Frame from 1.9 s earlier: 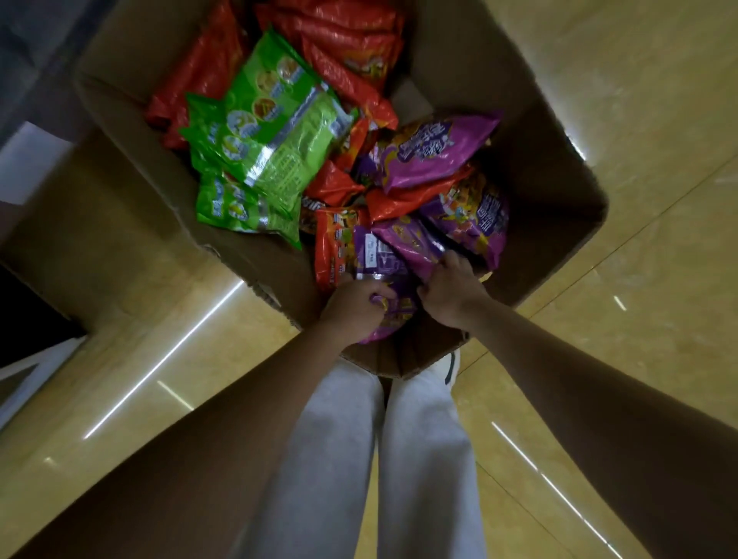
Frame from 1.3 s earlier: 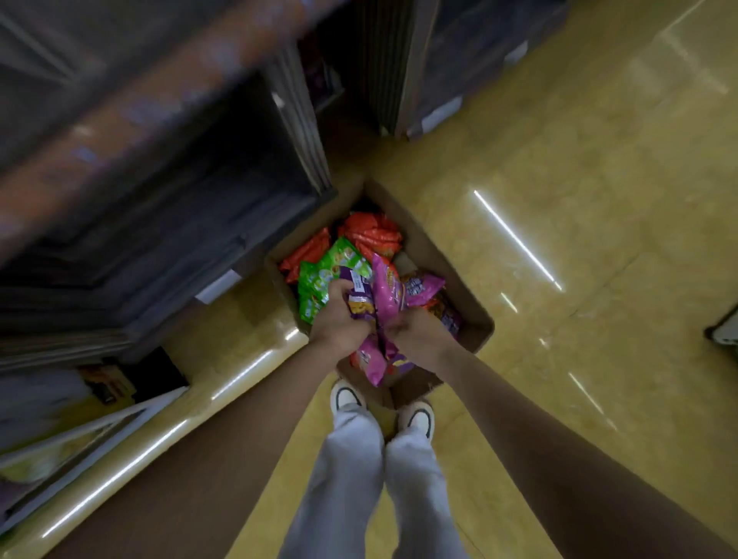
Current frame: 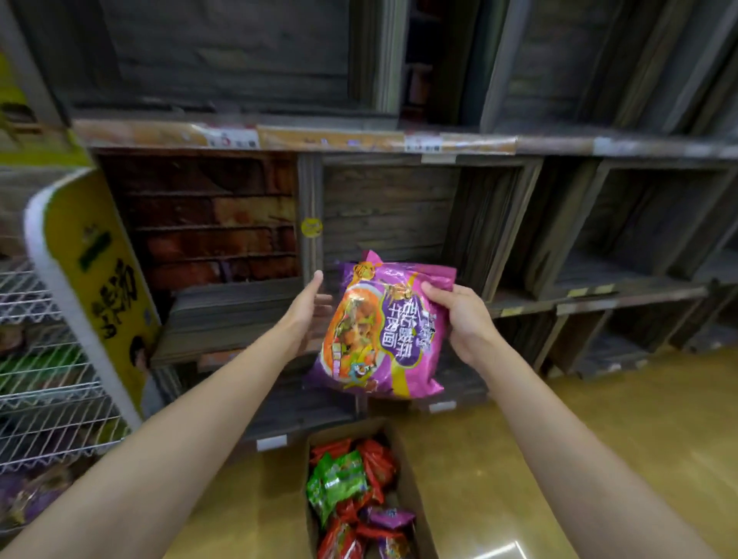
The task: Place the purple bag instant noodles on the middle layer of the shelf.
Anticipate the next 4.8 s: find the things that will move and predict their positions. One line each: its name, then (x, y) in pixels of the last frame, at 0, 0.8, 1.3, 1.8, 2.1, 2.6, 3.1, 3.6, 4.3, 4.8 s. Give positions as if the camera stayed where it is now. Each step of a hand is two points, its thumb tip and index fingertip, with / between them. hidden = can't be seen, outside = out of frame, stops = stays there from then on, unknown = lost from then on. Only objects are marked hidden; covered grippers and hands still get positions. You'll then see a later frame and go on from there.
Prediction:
purple instant noodle bag: (344, 328) (228, 329) (87, 295) outside outside outside outside outside outside outside
purple instant noodle bag: (386, 328) (315, 312) (235, 302) (93, 350) outside outside outside outside outside outside
left hand: (325, 268)/(337, 302) (271, 291)/(285, 296) (86, 300)/(115, 291) outside/(41, 303) outside outside/(13, 372) outside outside outside outside
right hand: (415, 289)/(410, 290) (348, 251)/(338, 259) (289, 242)/(278, 258) (150, 256)/(156, 277) (39, 287)/(56, 319) outside outside/(52, 245) outside outside outside

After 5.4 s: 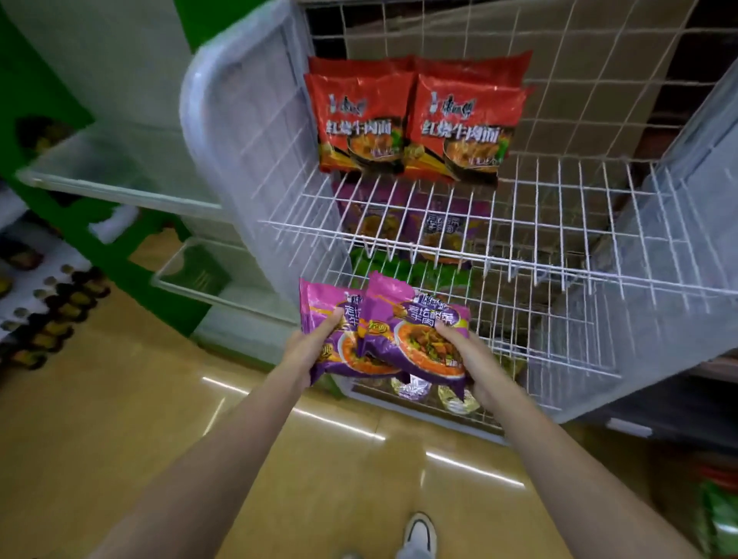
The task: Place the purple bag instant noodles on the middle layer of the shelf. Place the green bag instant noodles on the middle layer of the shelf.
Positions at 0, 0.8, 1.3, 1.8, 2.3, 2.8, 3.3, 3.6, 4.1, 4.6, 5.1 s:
purple instant noodle bag: (343, 332) (363, 291) (363, 261) (364, 234) (398, 254) stops
purple instant noodle bag: (417, 331) (417, 290) (425, 263) (428, 257) (464, 265) stops
left hand: (346, 314)/(340, 324) (366, 280)/(368, 279) unknown
right hand: (431, 324)/(432, 330) (438, 290)/(440, 286) (441, 264)/(449, 257) (453, 275)/(486, 266) (557, 365)/(565, 365) outside outside outside outside outside (726, 538)/(709, 542)

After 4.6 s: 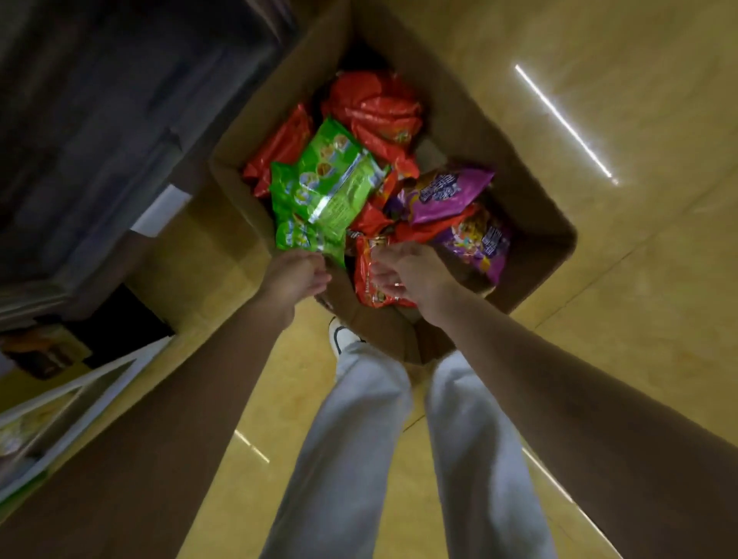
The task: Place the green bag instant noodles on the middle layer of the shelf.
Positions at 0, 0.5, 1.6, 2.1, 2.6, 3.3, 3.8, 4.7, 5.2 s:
right hand: (373, 251)/(371, 258) (325, 223)/(323, 242) unknown

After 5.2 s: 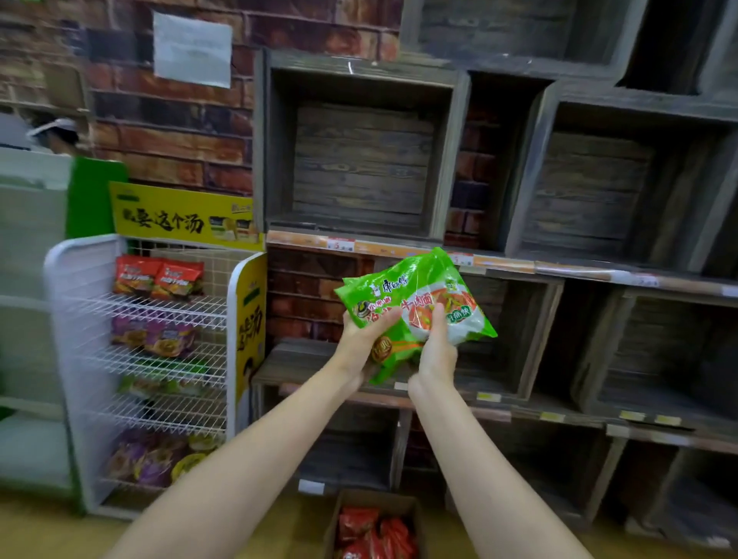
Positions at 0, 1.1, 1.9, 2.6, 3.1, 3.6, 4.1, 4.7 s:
green instant noodle bag: (417, 309) (58, 326) (40, 328) (48, 366) (93, 398) (128, 391) (143, 386) (131, 378)
green instant noodle bag: (360, 311) (130, 325) (108, 325) (99, 363) (127, 393) (157, 390) (177, 388) (164, 382)
left hand: (405, 313)/(383, 303) (35, 327)/(59, 332) (38, 329)/(35, 328) (45, 369)/(44, 376) (88, 398)/(88, 400) (122, 384)/(120, 390) (133, 386)/(133, 380) (149, 399)/(146, 401)
right hand: (430, 305)/(418, 313) (111, 326)/(110, 330) (102, 336)/(114, 335) (92, 377)/(119, 380) (124, 401)/(142, 411) (166, 397)/(168, 393) (178, 395)/(189, 388) (161, 405)/(174, 404)

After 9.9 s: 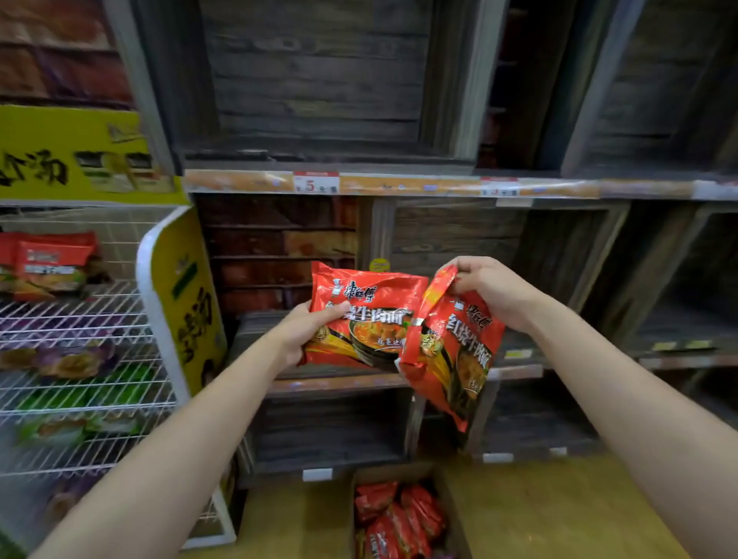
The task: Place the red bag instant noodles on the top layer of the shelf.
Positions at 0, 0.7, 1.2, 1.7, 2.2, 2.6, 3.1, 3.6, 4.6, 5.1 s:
red instant noodle bag: (366, 319) (236, 346) (209, 321) (329, 412) (348, 544) outside outside outside outside outside
red instant noodle bag: (453, 346) (297, 353) (290, 333) (493, 409) (610, 547) (413, 550) outside outside outside outside
left hand: (353, 306)/(351, 310) (272, 320)/(270, 306) (256, 315)/(262, 311) (333, 401)/(316, 364) (346, 516)/(307, 440) (193, 533)/(158, 450) outside outside outside outside
right hand: (449, 295)/(434, 286) (265, 279)/(265, 262) (296, 316)/(344, 322) (498, 427)/(525, 376) outside/(640, 499) (436, 549)/(452, 473) outside outside outside outside

